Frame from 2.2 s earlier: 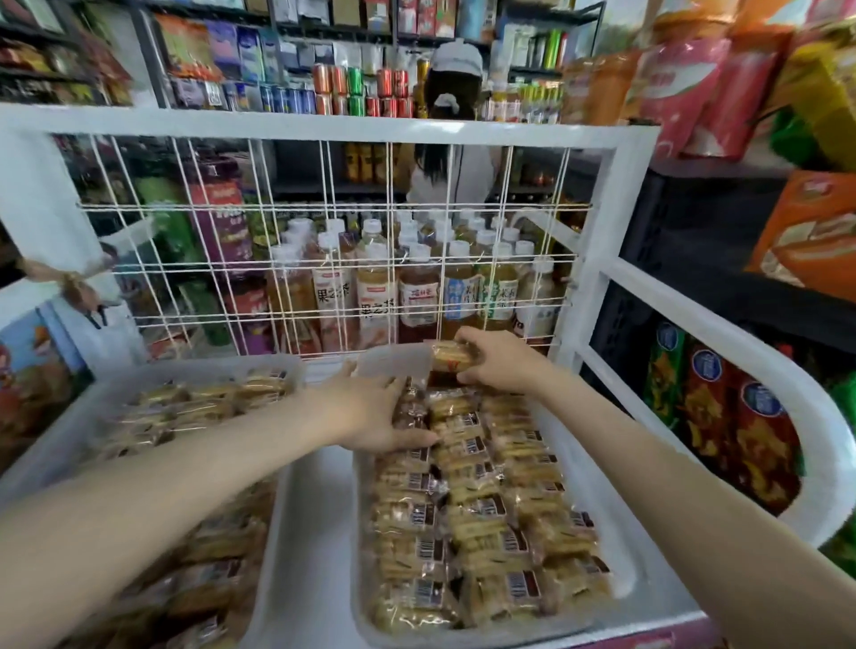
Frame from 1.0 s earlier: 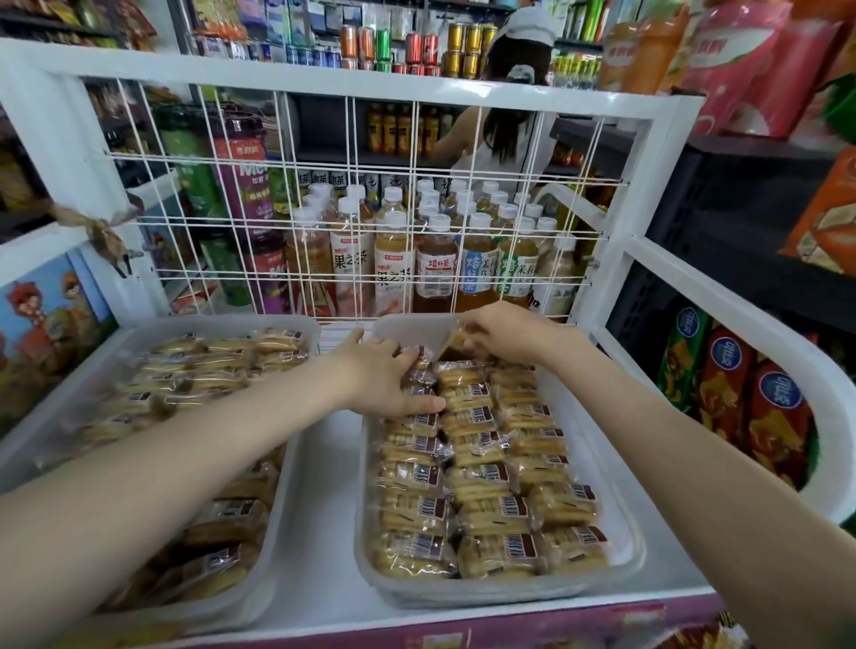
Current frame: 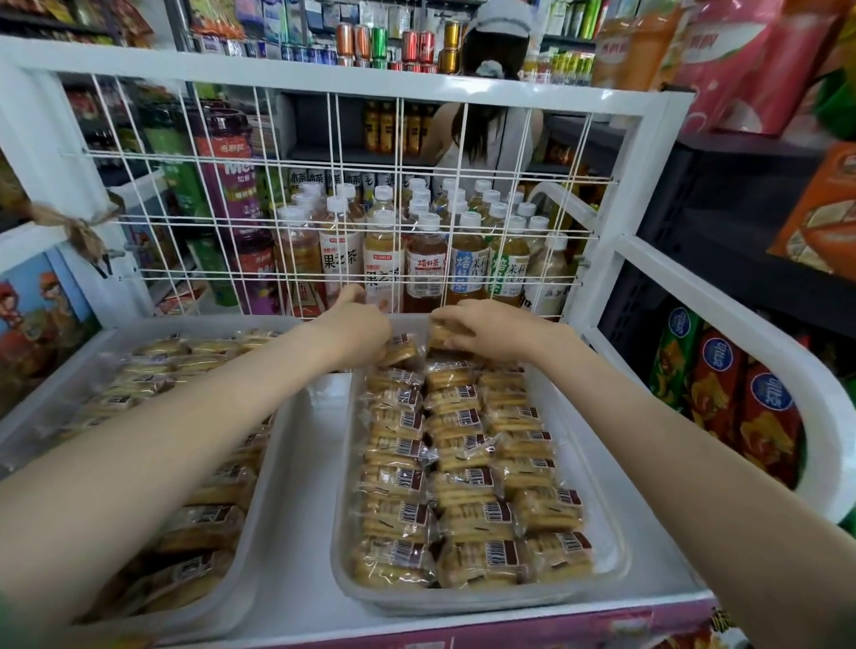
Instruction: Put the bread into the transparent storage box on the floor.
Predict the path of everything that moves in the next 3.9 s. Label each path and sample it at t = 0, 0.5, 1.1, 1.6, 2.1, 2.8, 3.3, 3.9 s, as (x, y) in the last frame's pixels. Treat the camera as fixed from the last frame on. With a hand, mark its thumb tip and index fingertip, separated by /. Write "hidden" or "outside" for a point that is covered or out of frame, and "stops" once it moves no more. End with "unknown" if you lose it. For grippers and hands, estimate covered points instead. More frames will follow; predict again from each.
wrapped bread slice packet: (448, 339) (446, 360) hidden hidden hidden hidden hidden hidden
wrapped bread slice packet: hidden hidden (489, 353) (513, 301) (538, 377) outside outside outside
left hand: (377, 332)/(365, 348) (402, 356)/(413, 349) (477, 407)/(467, 350) (479, 411)/(464, 352) (507, 399)/(497, 410) outside outside outside
right hand: (444, 337)/(427, 310) (443, 358)/(437, 343) (489, 330)/(482, 327) (555, 299)/(549, 282) (606, 348)/(584, 352) outside outside outside

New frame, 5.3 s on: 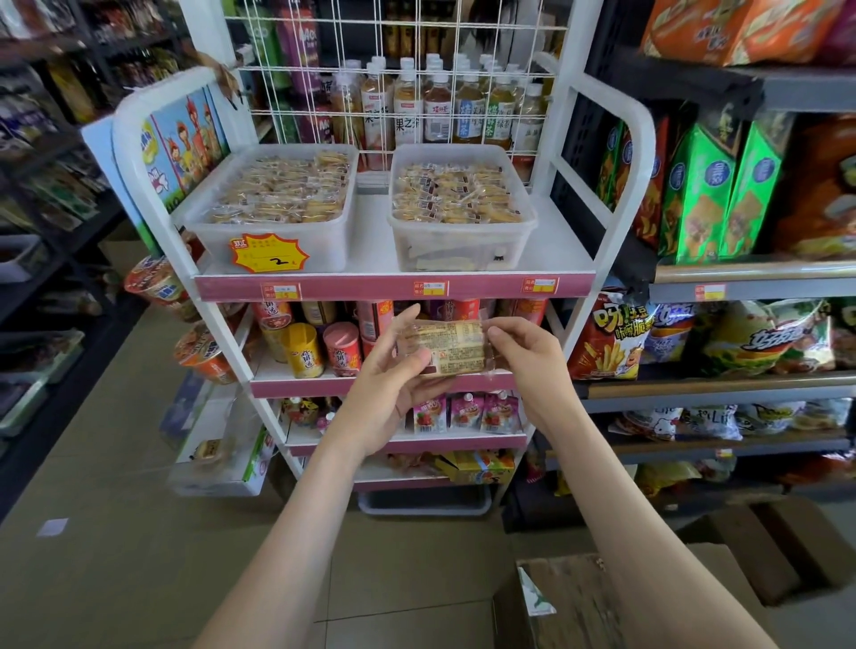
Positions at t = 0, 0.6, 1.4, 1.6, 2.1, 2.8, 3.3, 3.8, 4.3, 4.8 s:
wrapped bread slice packet: (448, 348) (447, 327) (543, 139) (518, 132) (487, 128) (486, 164) stops
wrapped bread slice packet: (489, 171) (489, 171) (489, 171) (489, 171) (489, 171) (489, 171) (489, 171) (513, 126) (530, 152) (514, 262)
left hand: (430, 354)/(427, 310) (428, 334)/(431, 295) (524, 112)/(554, 116) (472, 141)/(473, 126) (456, 164)/(454, 147) (472, 176)/(476, 158) (474, 176)/(477, 153) (478, 174)/(480, 158) (473, 163)/(473, 149) (479, 244)/(482, 231)
right hand: (494, 330)/(480, 324) (489, 341)/(482, 310) (524, 156)/(537, 122) (522, 127)/(525, 107) (493, 127)/(488, 107) (493, 160)/(478, 161) (490, 155)/(482, 160) (536, 92)/(531, 90) (570, 123)/(564, 116) (557, 239)/(553, 242)

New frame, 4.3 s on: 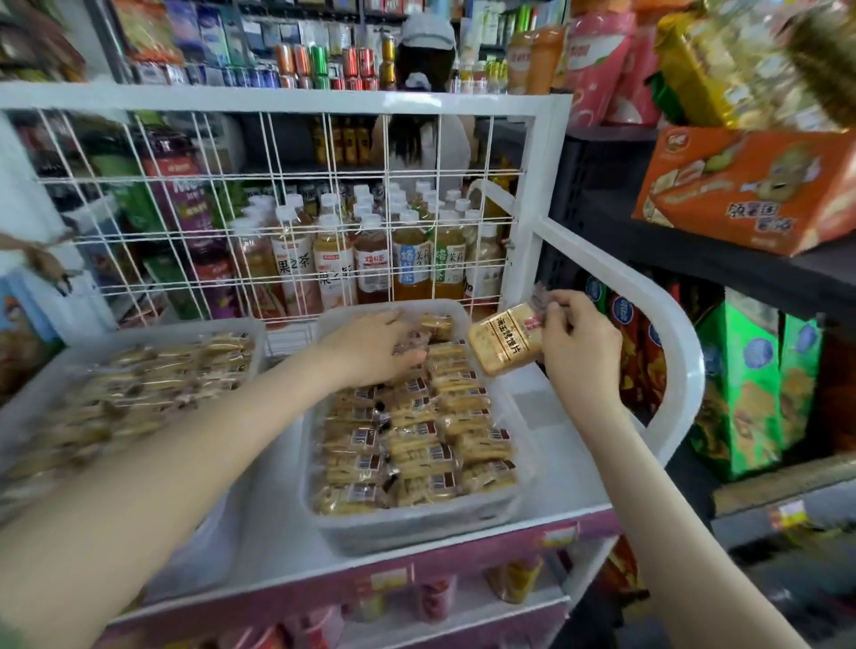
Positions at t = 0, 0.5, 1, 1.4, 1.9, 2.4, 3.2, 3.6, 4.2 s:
wrapped bread slice packet: (507, 339) (528, 590) outside outside outside outside outside outside (481, 324)
left hand: (427, 348)/(423, 318) (465, 600)/(469, 572) outside outside outside outside outside outside (487, 436)/(484, 341)
right hand: (558, 304)/(546, 291) (595, 539)/(590, 547) (490, 642)/(473, 600) outside/(456, 631) (466, 647)/(468, 623) outside/(434, 635) outside (502, 647)/(506, 602) (487, 338)/(492, 315)

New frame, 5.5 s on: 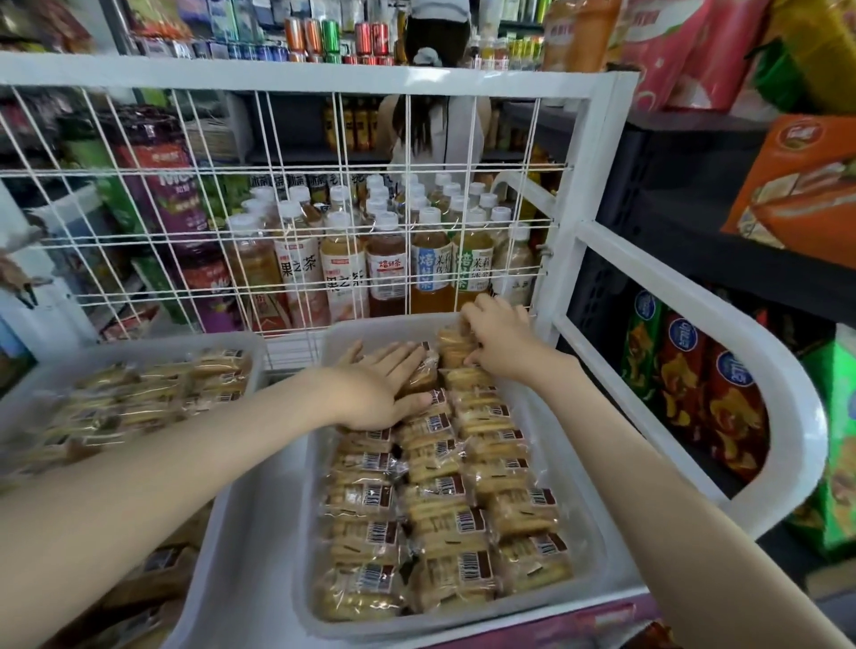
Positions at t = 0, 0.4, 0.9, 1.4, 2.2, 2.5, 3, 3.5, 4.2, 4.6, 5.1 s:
wrapped bread slice packet: (467, 377) (472, 377) (491, 345) (527, 403) outside outside outside outside outside outside outside
left hand: (430, 396)/(423, 345) (452, 406)/(445, 351) (452, 413)/(446, 355) (487, 433)/(481, 415) outside outside outside outside outside outside outside
right hand: (463, 352)/(458, 332) (460, 376)/(461, 361) (512, 312)/(495, 313) (602, 372)/(574, 389) outside outside outside outside outside outside outside

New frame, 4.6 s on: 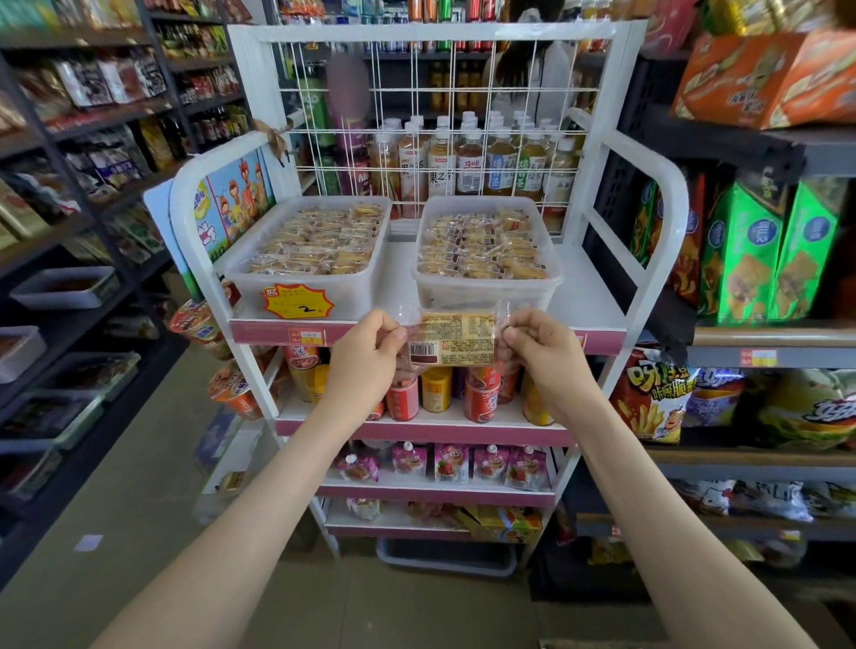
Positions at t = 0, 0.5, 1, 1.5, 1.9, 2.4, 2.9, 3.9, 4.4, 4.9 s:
wrapped bread slice packet: (453, 337) (497, 217) (519, 158) (515, 219) (515, 228) (511, 224) hidden hidden hidden hidden
wrapped bread slice packet: (514, 238) (514, 238) (514, 238) (514, 238) (514, 238) (515, 238) (530, 189) (477, 338) (446, 367) (417, 346)
left hand: (399, 328)/(401, 340) (466, 188)/(459, 200) (512, 196)/(509, 155) (493, 245)/(488, 218) (498, 246)/(506, 213) (498, 250)/(504, 220) (505, 240)/(507, 212) (432, 338)/(437, 344) (401, 361)/(403, 368) (434, 334)/(428, 331)
right hand: (508, 338)/(502, 337) (518, 233)/(524, 206) (524, 170)/(531, 157) (531, 212)/(513, 201) (512, 223)/(518, 210) (514, 225)/(513, 232) (552, 160)/(551, 163) (518, 327)/(503, 330) (492, 357)/(478, 363) (439, 372)/(421, 369)

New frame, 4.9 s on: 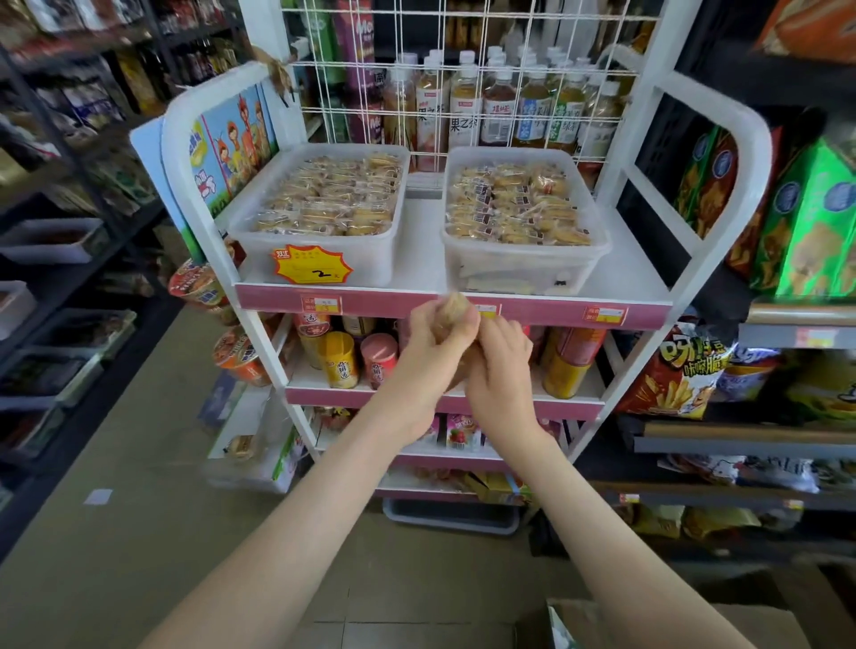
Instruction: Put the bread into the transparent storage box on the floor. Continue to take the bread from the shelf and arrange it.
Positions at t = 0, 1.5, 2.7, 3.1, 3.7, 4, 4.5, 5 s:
wrapped bread slice packet: (455, 321) (452, 347) (211, 435) (231, 444) (240, 445) (240, 445) hidden hidden
left hand: (478, 308)/(464, 303) (458, 359)/(450, 324) (148, 488)/(159, 452) (180, 471)/(190, 466) (194, 447)/(192, 429) (264, 422)/(263, 392) (479, 220)/(487, 184) (542, 212)/(540, 180)
right hand: (476, 349)/(456, 345) (472, 332)/(472, 331) (206, 439)/(220, 416) (224, 446)/(239, 431) (217, 438)/(223, 414) (276, 429)/(286, 397) (535, 250)/(537, 222) (563, 189)/(552, 196)

